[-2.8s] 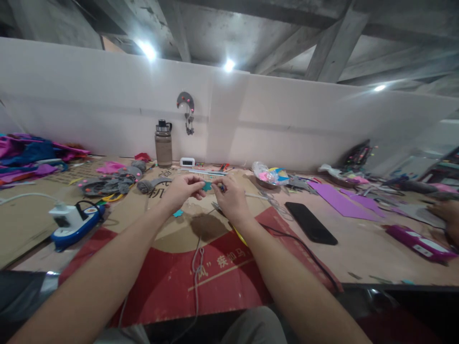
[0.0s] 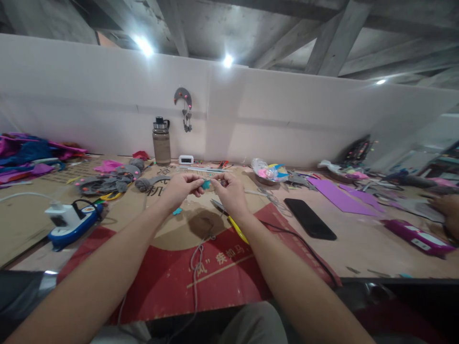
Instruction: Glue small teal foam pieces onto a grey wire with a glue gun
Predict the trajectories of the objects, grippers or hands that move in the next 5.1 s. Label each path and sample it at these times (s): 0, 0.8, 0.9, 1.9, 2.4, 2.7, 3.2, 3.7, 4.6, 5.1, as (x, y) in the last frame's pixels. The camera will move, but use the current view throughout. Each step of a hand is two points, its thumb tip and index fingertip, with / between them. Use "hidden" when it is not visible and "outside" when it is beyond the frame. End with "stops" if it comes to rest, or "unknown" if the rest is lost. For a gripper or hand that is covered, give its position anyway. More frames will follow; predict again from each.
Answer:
right hand: (213, 179)/(213, 180) (211, 181)/(211, 182) (212, 180)/(212, 182) (213, 180)/(212, 181) (209, 184)/(206, 183) (206, 185)/(201, 185) (207, 185)/(203, 184) (211, 181)/(210, 181) stops

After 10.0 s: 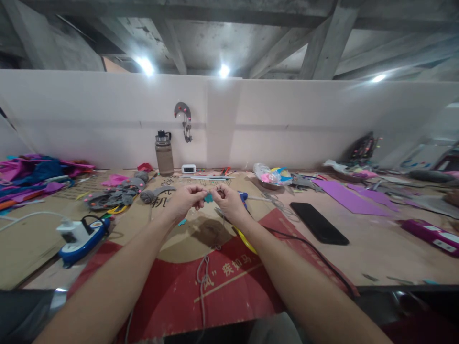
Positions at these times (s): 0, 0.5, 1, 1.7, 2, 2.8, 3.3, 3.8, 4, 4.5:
left hand: (210, 192)/(209, 195) (211, 193)/(210, 195) (201, 181)/(209, 190) (211, 199)/(213, 195) (209, 196)/(210, 199) (209, 194)/(210, 200) (206, 197)/(209, 196) (204, 201)/(210, 202) (205, 202)/(211, 203) (213, 201)/(214, 202)

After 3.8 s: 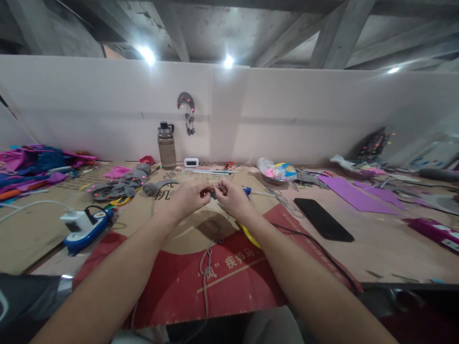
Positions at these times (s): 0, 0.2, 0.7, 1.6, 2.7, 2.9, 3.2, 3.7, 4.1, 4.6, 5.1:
small teal foam piece: (213, 194) (213, 194) (215, 198) (212, 190) (190, 171) (190, 173) (190, 174) stops
grey wire: (207, 256) (207, 257) (207, 257) (207, 256) (203, 238) (202, 238) (204, 239) (205, 241) stops
blue glue gun: (247, 191) (247, 191) (247, 191) (247, 191) (237, 173) (236, 171) (228, 163) (216, 170) (215, 172) stops
left hand: (207, 194)/(213, 195) (207, 195)/(214, 196) (216, 194)/(217, 195) (213, 187)/(213, 189) (189, 168)/(189, 167) (190, 170)/(190, 170) (189, 171)/(190, 172) (190, 169)/(191, 170) (192, 170)/(192, 171) stops

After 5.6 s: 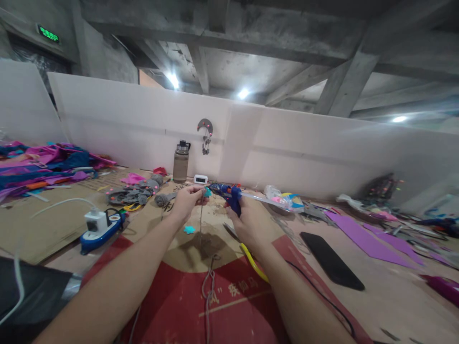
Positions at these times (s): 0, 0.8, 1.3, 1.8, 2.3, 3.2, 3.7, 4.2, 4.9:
blue glue gun: (230, 194) (230, 194) (229, 194) (229, 194) (230, 194) (230, 193) (229, 194) (244, 195) (249, 217)
left hand: (207, 189)/(206, 191) (208, 188)/(206, 190) (208, 188)/(207, 190) (208, 188)/(207, 190) (208, 188)/(206, 190) (208, 188)/(205, 189) (209, 189)/(207, 190) (204, 189)/(204, 188) (214, 198)/(217, 198)
right hand: (230, 206)/(226, 202) (230, 207)/(228, 200) (231, 207)/(229, 200) (231, 207)/(229, 199) (231, 207)/(229, 200) (231, 206)/(230, 199) (230, 207)/(228, 199) (241, 203)/(241, 200) (219, 205)/(224, 203)

